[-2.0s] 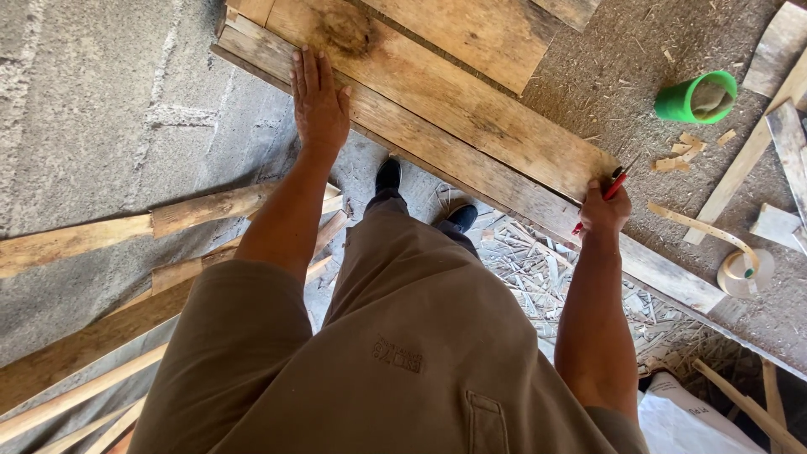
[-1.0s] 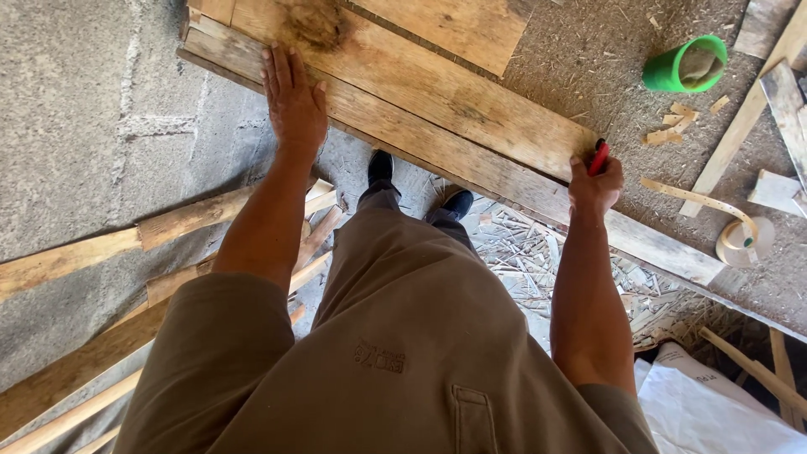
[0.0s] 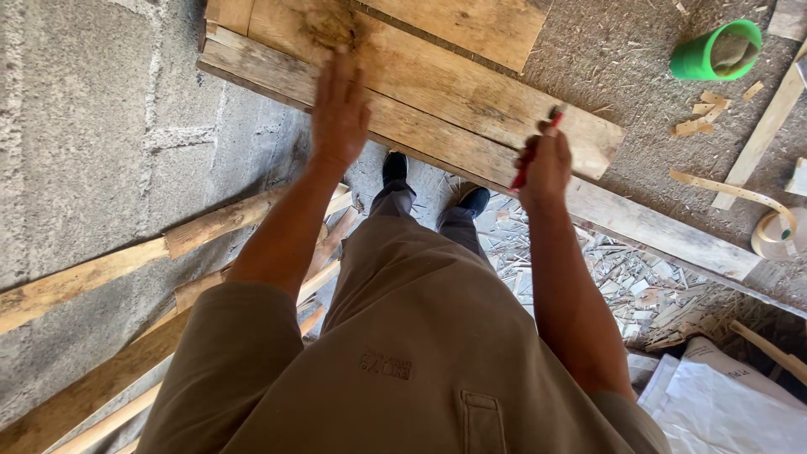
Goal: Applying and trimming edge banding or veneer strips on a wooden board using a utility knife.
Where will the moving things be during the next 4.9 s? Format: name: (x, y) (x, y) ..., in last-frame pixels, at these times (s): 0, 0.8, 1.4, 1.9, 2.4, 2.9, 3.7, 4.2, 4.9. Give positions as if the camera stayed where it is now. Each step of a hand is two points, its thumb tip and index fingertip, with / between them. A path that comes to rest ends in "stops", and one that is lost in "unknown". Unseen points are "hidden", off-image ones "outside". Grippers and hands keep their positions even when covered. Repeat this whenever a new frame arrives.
red utility knife: (536, 148) (405, 105) (406, 103) (402, 106) (405, 117) (466, 186) (538, 224) (572, 185) (568, 145)
wide veneer strip with dark knot: (435, 83) (435, 83) (435, 83) (441, 81) (449, 86) (459, 94) (558, 138) (602, 162) (600, 156)
left hand: (372, 97)/(362, 59) (378, 105)/(387, 81) (371, 95)/(385, 79) (376, 92)/(381, 87) (388, 75)/(397, 56) (394, 79)/(424, 40) (510, 89)/(512, 86) (553, 116)/(566, 115) (535, 158)/(554, 126)
right hand: (554, 128)/(538, 125) (411, 83)/(402, 87) (411, 81)/(401, 86) (408, 79)/(398, 91) (416, 99)/(403, 103) (473, 177)/(462, 173) (546, 223)/(536, 209) (564, 193)/(562, 182) (564, 157)/(580, 137)

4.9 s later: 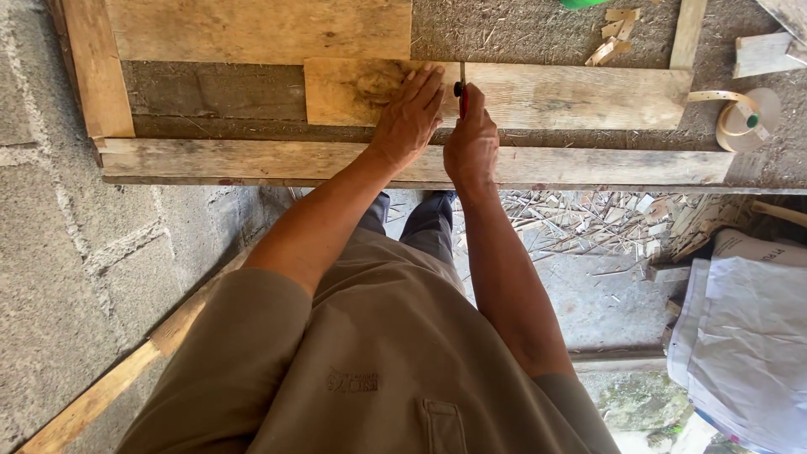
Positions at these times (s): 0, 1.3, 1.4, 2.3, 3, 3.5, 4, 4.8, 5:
red utility knife: (463, 98) (457, 91) (456, 94) (453, 116) (452, 134) (451, 141) (452, 145) (467, 119) (460, 94)
right hand: (466, 111)/(469, 85) (468, 131)/(464, 91) (469, 134)/(464, 93) (463, 148)/(460, 111) (461, 166)/(460, 130) (458, 171)/(459, 136) (460, 173)/(457, 138) (472, 135)/(469, 115) (464, 109)/(466, 85)

